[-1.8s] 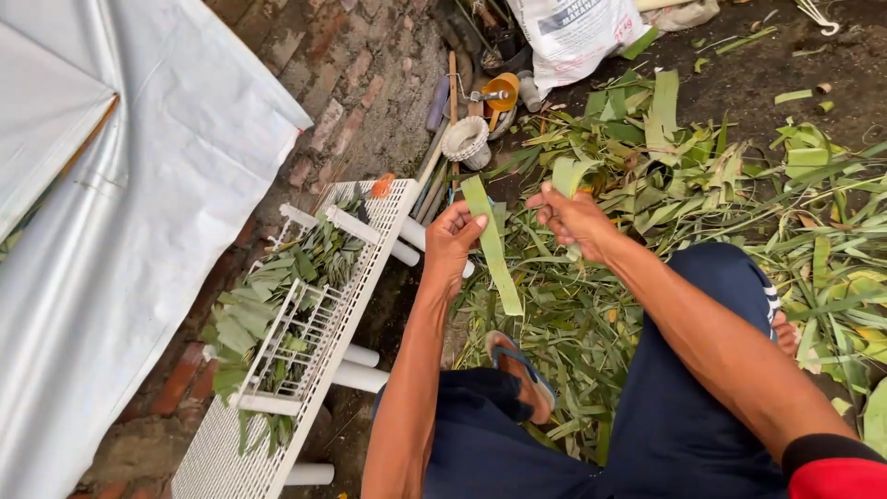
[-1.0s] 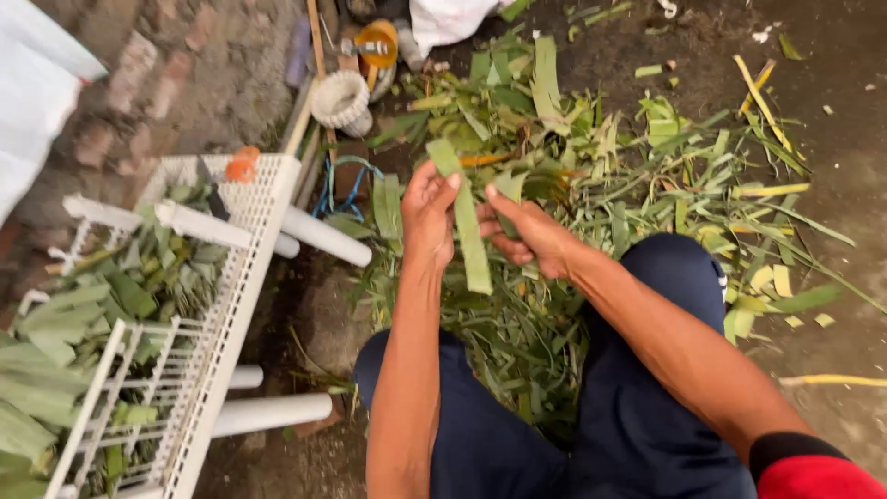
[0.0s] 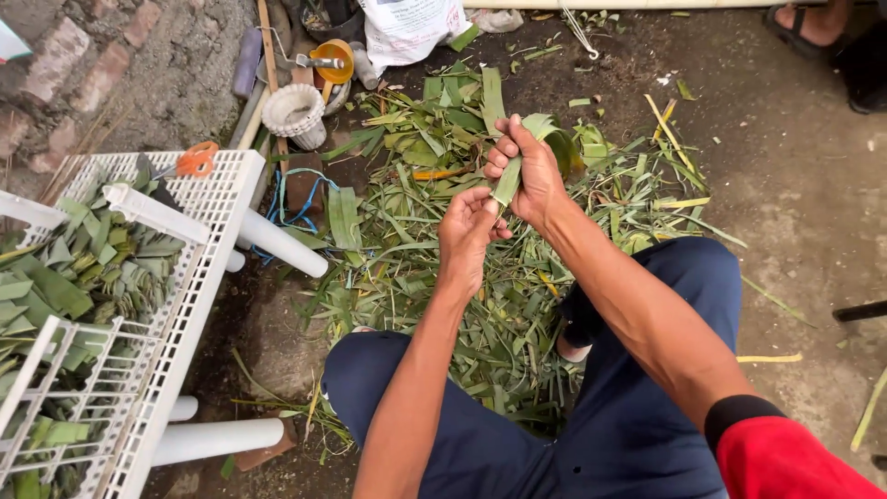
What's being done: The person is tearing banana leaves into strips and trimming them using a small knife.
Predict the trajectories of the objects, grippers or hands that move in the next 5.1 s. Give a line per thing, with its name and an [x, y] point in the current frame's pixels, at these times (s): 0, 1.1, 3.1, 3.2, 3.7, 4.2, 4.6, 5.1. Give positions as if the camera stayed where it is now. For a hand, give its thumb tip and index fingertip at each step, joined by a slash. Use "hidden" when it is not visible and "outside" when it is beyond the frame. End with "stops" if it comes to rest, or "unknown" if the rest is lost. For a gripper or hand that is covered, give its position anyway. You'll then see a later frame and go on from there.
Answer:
bundle of banana leaf strips: [538, 136] [516, 121] [585, 119] [596, 114] [491, 146] [502, 128] [499, 122] [496, 132]
wide banana leaf piece: [345, 222] [345, 222] [347, 205] [355, 189] [427, 122] [438, 124] [457, 129] [448, 141]
left hand: [497, 204]/[489, 191] [466, 211]/[497, 214] [341, 230]/[337, 228] [347, 212]/[344, 212] [407, 157]/[419, 155] [434, 160]/[440, 163] [459, 162]/[448, 162] [452, 174]/[441, 163]
right hand: [512, 117]/[498, 126] [508, 124]/[499, 136] [600, 124]/[586, 145] [588, 120]/[572, 140] [463, 181]/[469, 162] [470, 155]/[477, 157] [469, 146]/[480, 155] [474, 162]/[484, 158]

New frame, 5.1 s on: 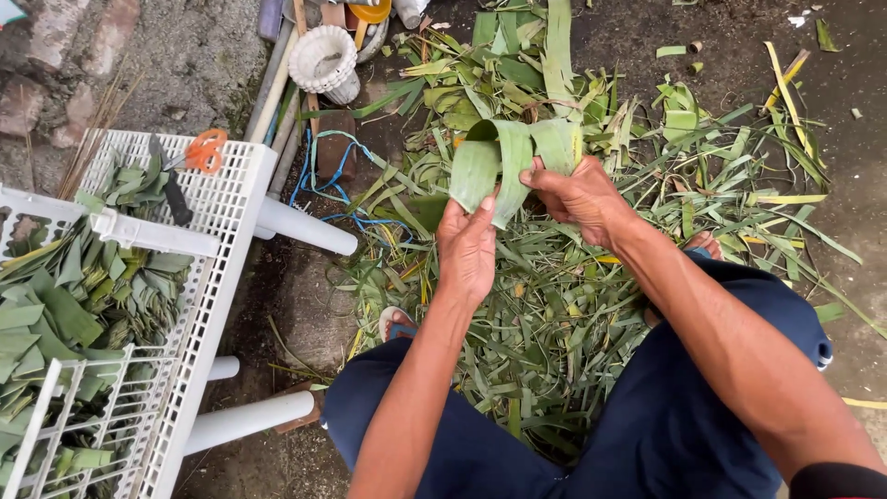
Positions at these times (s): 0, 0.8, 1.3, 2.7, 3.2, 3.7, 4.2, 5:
bundle of banana leaf strips: [557, 146] [557, 137] [573, 120] [552, 141] [544, 136] [549, 138] [537, 137] [531, 140]
wide banana leaf piece: [491, 164] [469, 173] [456, 167] [476, 180] [478, 177] [475, 179] [463, 181] [458, 180]
left hand: [493, 200]/[481, 180] [462, 197]/[470, 179] [462, 202]/[472, 193] [492, 207]/[471, 192] [493, 210]/[472, 199] [493, 199]/[469, 192] [483, 212]/[462, 208] [478, 199]/[454, 192]
right hand: [524, 183]/[537, 178] [518, 164]/[532, 167] [529, 155]/[550, 149] [512, 183]/[523, 183] [510, 180]/[523, 182] [510, 181]/[519, 183] [504, 192]/[511, 191] [493, 191]/[497, 183]

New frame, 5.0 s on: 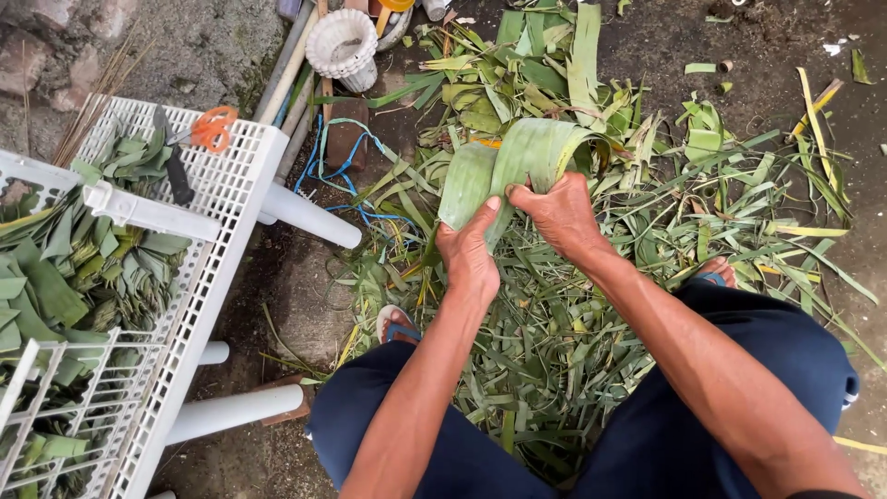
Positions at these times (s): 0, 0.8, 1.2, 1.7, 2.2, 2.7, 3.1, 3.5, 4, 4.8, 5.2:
bundle of banana leaf strips: [557, 150] [682, 102] [611, 158] [585, 150] [588, 153] [607, 143] [652, 118] [584, 155] [616, 133] [559, 168] [572, 154]
wide banana leaf piece: [474, 184] [468, 189] [465, 193] [476, 187] [479, 191] [473, 193] [467, 195] [485, 191] [484, 194] [519, 194] [439, 176]
left hand: [495, 206]/[469, 197] [500, 218]/[478, 193] [492, 200]/[480, 188] [505, 197]/[498, 188] [498, 202]/[514, 208] [496, 201]/[510, 211] [492, 203]/[507, 210] [519, 212]/[528, 217] [497, 203]/[533, 217] [530, 220]/[550, 242] [496, 201]/[501, 201]
right hand: [512, 199]/[516, 192] [655, 91]/[655, 88] [544, 180]/[546, 194] [540, 183]/[548, 194] [543, 182]/[550, 185] [567, 153]/[569, 156] [617, 144]/[618, 140] [555, 182]/[541, 187] [574, 128]/[578, 141] [526, 211]/[537, 208] [528, 201]/[542, 201]

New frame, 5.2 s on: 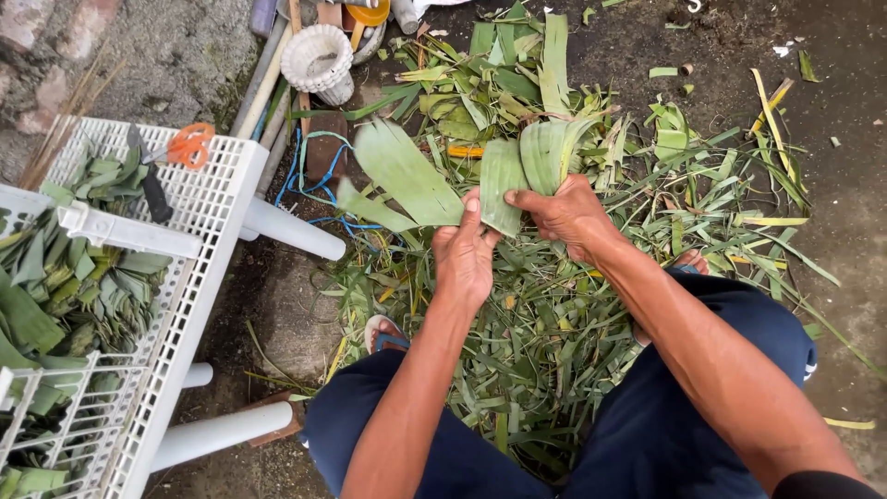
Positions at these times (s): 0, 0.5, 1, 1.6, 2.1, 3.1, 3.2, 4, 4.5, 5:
bundle of banana leaf strips: [550, 154] [551, 153] [541, 151] [540, 151] [540, 156] [587, 121] [663, 79] [570, 143] [636, 122] [562, 152]
wide banana leaf piece: [423, 180] [424, 184] [421, 183] [423, 185] [422, 166] [467, 179] [433, 182] [486, 180] [489, 187] [495, 188]
left hand: [480, 203]/[485, 203] [497, 222]/[482, 206] [498, 211]/[474, 191] [496, 209]/[476, 190] [499, 208]/[481, 188] [455, 210]/[463, 213] [435, 209]/[431, 197] [483, 196]/[489, 206] [486, 209]/[493, 229] [495, 205]/[502, 221]
right hand: [512, 201]/[525, 200] [521, 203]/[529, 196] [517, 203]/[523, 196] [515, 198]/[520, 192] [506, 202]/[521, 206] [562, 118]/[562, 114] [667, 74]/[695, 86] [523, 168]/[538, 173] [611, 123]/[608, 131] [529, 168]/[529, 179]

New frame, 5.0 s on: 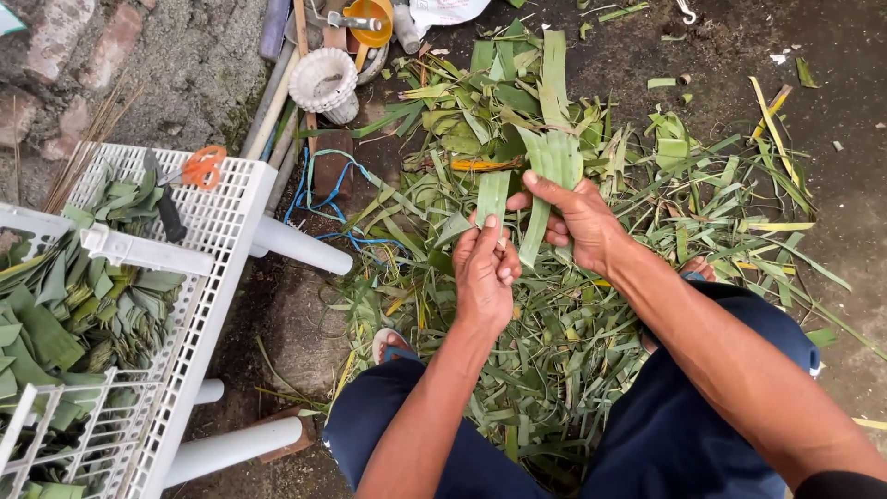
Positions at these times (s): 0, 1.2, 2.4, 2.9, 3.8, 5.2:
bundle of banana leaf strips: [556, 162] [550, 160] [552, 168] [551, 165] [632, 125] [579, 135]
wide banana leaf piece: [492, 198] [473, 214] [440, 231] [432, 224] [417, 237] [491, 202]
left hand: [493, 214]/[500, 230] [519, 235]/[508, 208] [511, 228]/[500, 215] [507, 220]/[495, 212] [499, 233]/[493, 230] [502, 188]/[519, 199]
right hand: [525, 178]/[525, 189] [525, 211]/[535, 209] [517, 216]/[524, 205] [510, 217]/[517, 206] [573, 130]/[589, 115] [526, 173]/[542, 174]

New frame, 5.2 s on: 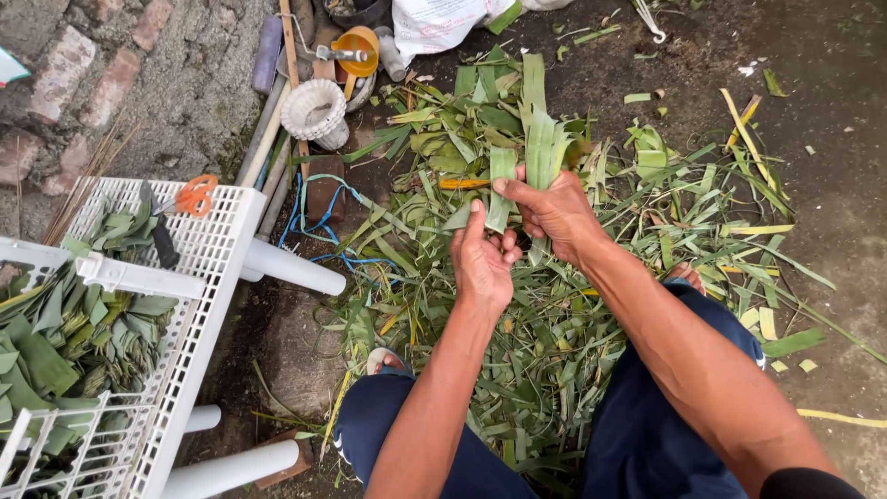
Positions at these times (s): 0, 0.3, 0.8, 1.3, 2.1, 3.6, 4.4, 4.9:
bundle of banana leaf strips: [545, 150] [526, 153] [588, 107] [515, 161] [656, 163] [430, 313] [350, 236] [349, 259]
wide banana leaf piece: [467, 216] [422, 219] [423, 233] [448, 231] [438, 235] [460, 249] stops
left hand: [477, 202]/[494, 212] [469, 205]/[482, 214] [459, 226]/[469, 237] [483, 233]/[498, 236] [450, 243]/[444, 239] [424, 275]/[444, 317] [306, 194]/[335, 198] [320, 232]/[372, 246]
right hand: [498, 187]/[513, 188] [482, 188]/[496, 188] [558, 118]/[559, 126] [500, 187]/[496, 180] [631, 160]/[618, 174] [453, 364]/[454, 378] [703, 193]/[698, 222] [573, 266]/[575, 268]

